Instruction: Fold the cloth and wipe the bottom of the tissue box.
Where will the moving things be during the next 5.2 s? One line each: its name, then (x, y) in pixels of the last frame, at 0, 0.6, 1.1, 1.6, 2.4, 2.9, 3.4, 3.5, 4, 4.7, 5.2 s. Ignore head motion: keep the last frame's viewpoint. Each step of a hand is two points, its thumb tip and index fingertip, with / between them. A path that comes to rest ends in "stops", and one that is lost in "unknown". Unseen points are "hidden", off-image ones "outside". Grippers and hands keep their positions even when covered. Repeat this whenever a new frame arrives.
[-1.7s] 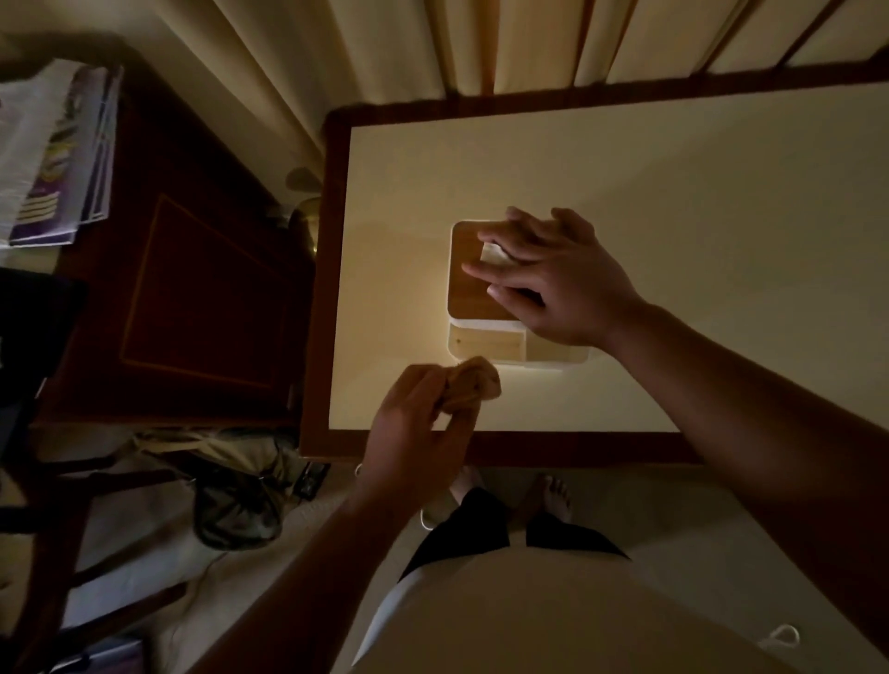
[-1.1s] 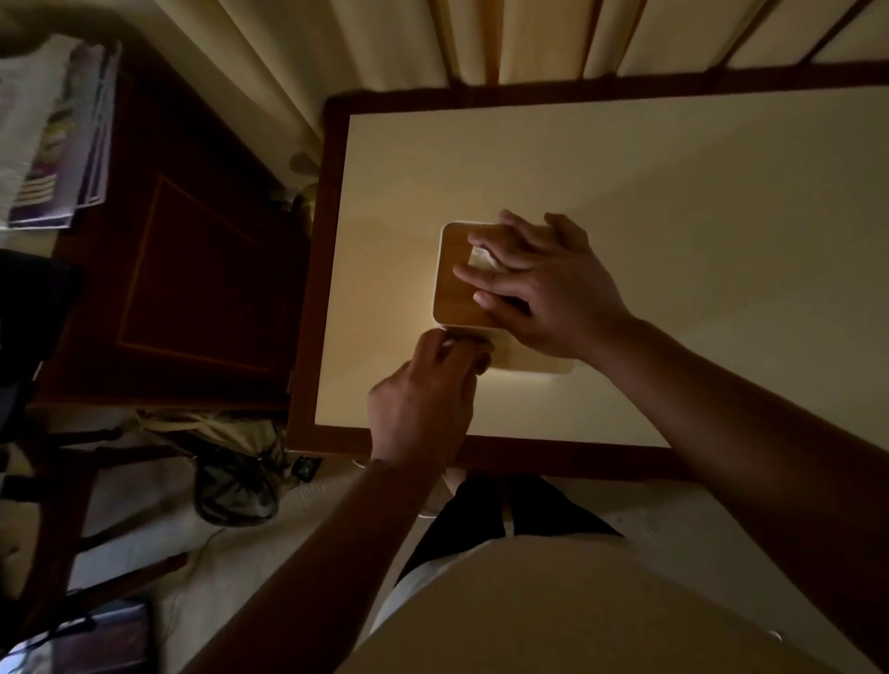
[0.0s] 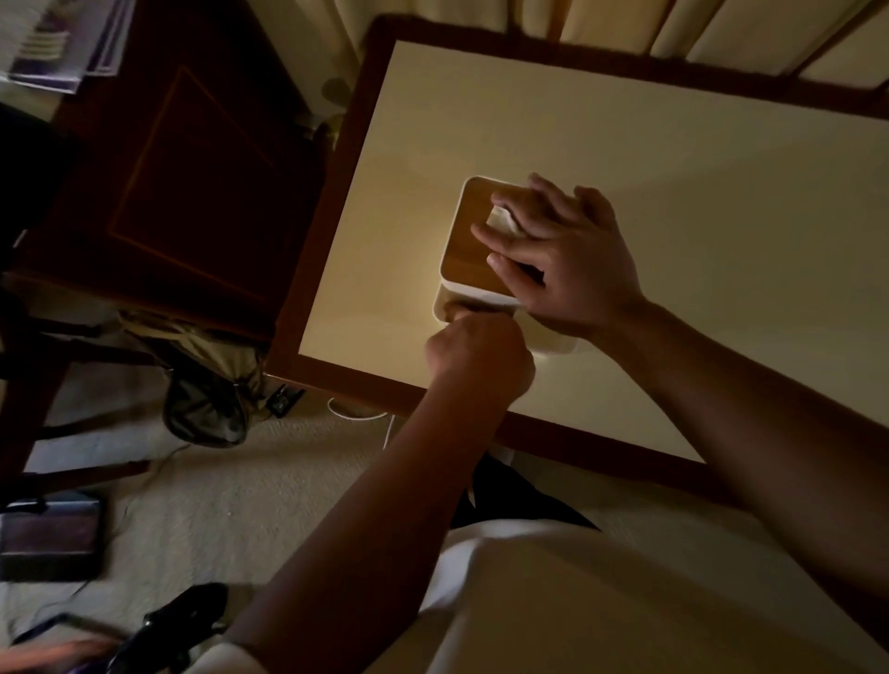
small pinkish-brown cloth: (465, 310) (465, 309) (482, 317) (492, 322) (507, 336) (538, 341) (548, 346) (550, 347) (553, 344) (548, 348) (545, 351)
left hand: (514, 348)/(495, 323) (520, 352)/(497, 330) (495, 373)/(494, 341) (474, 337)/(493, 312) (495, 358)/(503, 323) (561, 388)/(537, 335) (550, 378)/(541, 341) (550, 374)/(543, 338) (550, 381)/(540, 365) (535, 383)/(543, 346) (532, 389)/(545, 378)

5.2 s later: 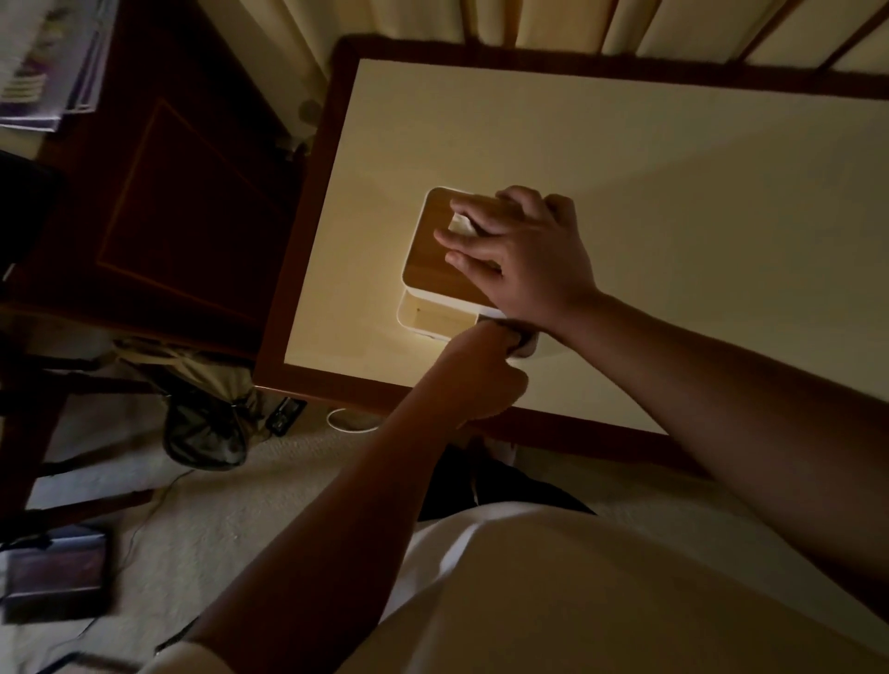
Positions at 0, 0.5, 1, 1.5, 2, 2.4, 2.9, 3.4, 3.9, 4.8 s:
small pinkish-brown cloth: (520, 338) (506, 462) (513, 339) (507, 329) (504, 335) (530, 352) (519, 356) (516, 334) (521, 335) (523, 338)
left hand: (510, 375)/(521, 363) (497, 479)/(517, 437) (521, 368)/(508, 317) (546, 378)/(517, 354) (545, 380)/(523, 365) (517, 381)/(521, 343) (517, 371)/(506, 334) (528, 337)/(510, 366) (519, 334)/(501, 351) (526, 334)/(516, 359)

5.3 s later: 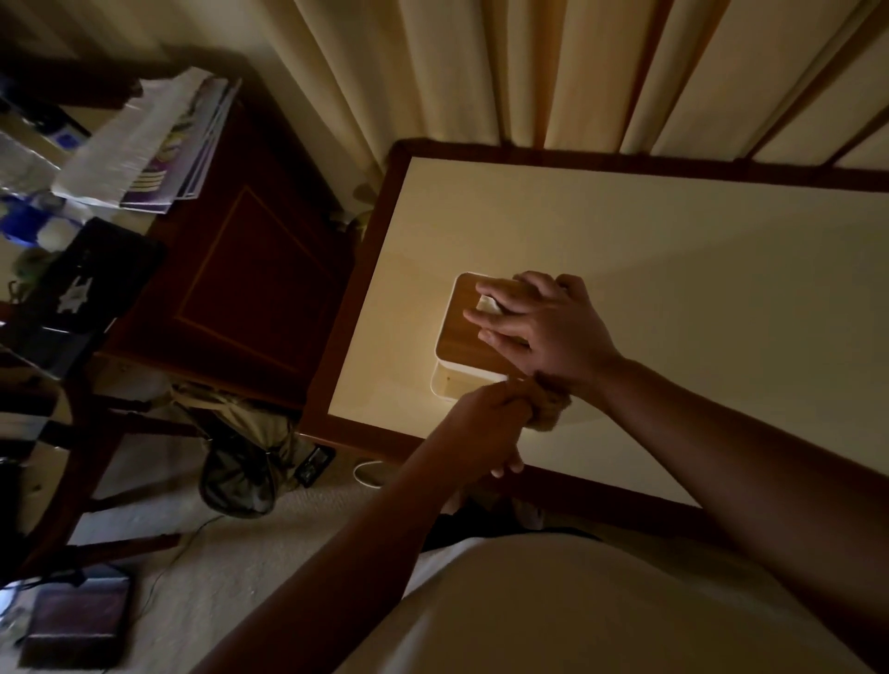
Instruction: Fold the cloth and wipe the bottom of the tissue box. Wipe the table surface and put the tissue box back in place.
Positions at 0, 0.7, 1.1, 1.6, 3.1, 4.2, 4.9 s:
small pinkish-brown cloth: (542, 404) (480, 414) (428, 367) (422, 314) (544, 298) outside outside
white tissue box with wooden lid: (501, 343) (504, 344) (508, 342) (480, 297) (433, 189) stops
left hand: (521, 404)/(547, 407) (469, 401)/(492, 408) (427, 360)/(443, 359) (420, 296)/(433, 308) (539, 267)/(543, 260) outside outside
right hand: (487, 330)/(473, 309) (505, 315)/(511, 311) (522, 338)/(566, 293) (492, 311)/(522, 263) (553, 297)/(567, 263) outside outside

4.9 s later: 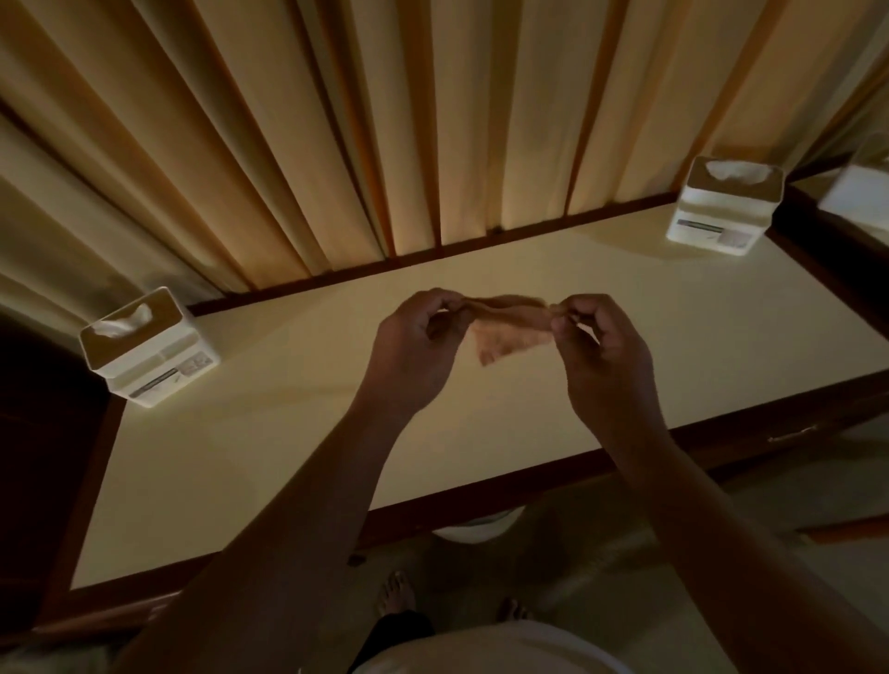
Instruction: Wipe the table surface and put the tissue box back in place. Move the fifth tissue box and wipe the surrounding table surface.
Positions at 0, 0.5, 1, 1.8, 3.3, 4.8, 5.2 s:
small pinkish-brown cloth: (510, 327) (495, 428) (498, 404) (525, 402) (718, 216) (747, 275) (742, 268)
white tissue box with wooden lid: (725, 204) (725, 204) (725, 204) (725, 204) (734, 190) (729, 240) (729, 240)
left hand: (464, 316)/(468, 310) (457, 473)/(458, 472) (474, 371)/(471, 370) (524, 372)/(520, 383) (720, 213)/(708, 207) (756, 272)/(732, 275) (743, 287)/(739, 274)
right hand: (561, 318)/(559, 312) (519, 475)/(520, 468) (529, 374)/(539, 374) (546, 378)/(551, 371) (754, 171)/(752, 159) (736, 203)/(722, 192) (735, 200)/(721, 191)

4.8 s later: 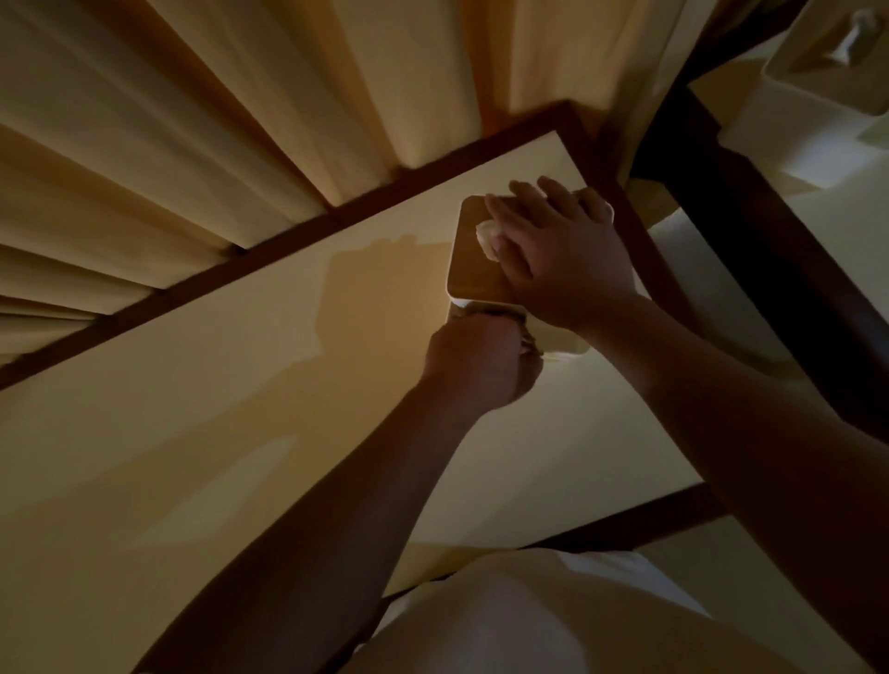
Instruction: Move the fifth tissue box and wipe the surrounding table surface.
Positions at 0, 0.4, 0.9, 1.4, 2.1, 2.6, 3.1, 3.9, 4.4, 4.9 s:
small pinkish-brown cloth: (528, 350) (520, 339) (532, 348) (522, 345) (482, 316) (494, 329) (510, 330) (496, 317) (506, 334) (509, 329)
left hand: (535, 350)/(512, 345) (518, 373)/(513, 352) (530, 362)/(516, 348) (517, 366)/(513, 339) (511, 363)/(497, 350) (519, 365)/(509, 347) (522, 372)/(502, 358) (526, 366)/(502, 345) (509, 361)/(502, 346) (523, 371)/(509, 361)

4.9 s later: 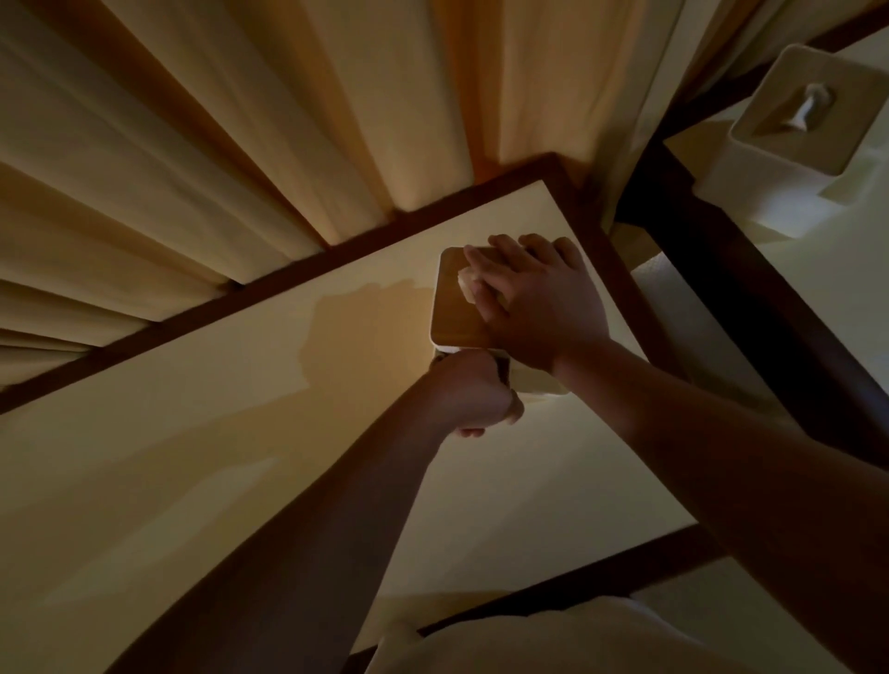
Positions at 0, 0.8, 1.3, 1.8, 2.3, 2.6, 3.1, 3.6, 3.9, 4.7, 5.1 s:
small pinkish-brown cloth: (499, 368) (494, 367) (466, 368) (485, 368) (479, 368) (486, 378) (486, 367) (472, 374) (490, 372) (476, 372) (464, 382)
left hand: (513, 410)/(499, 400) (494, 397)/(484, 407) (481, 408)/(465, 383) (497, 404)/(492, 404) (486, 406)/(482, 406) (490, 400)/(487, 397) (484, 401)/(484, 408) (469, 402)/(464, 395) (489, 399)/(495, 405) (478, 397)/(489, 393) (475, 404)/(465, 378)

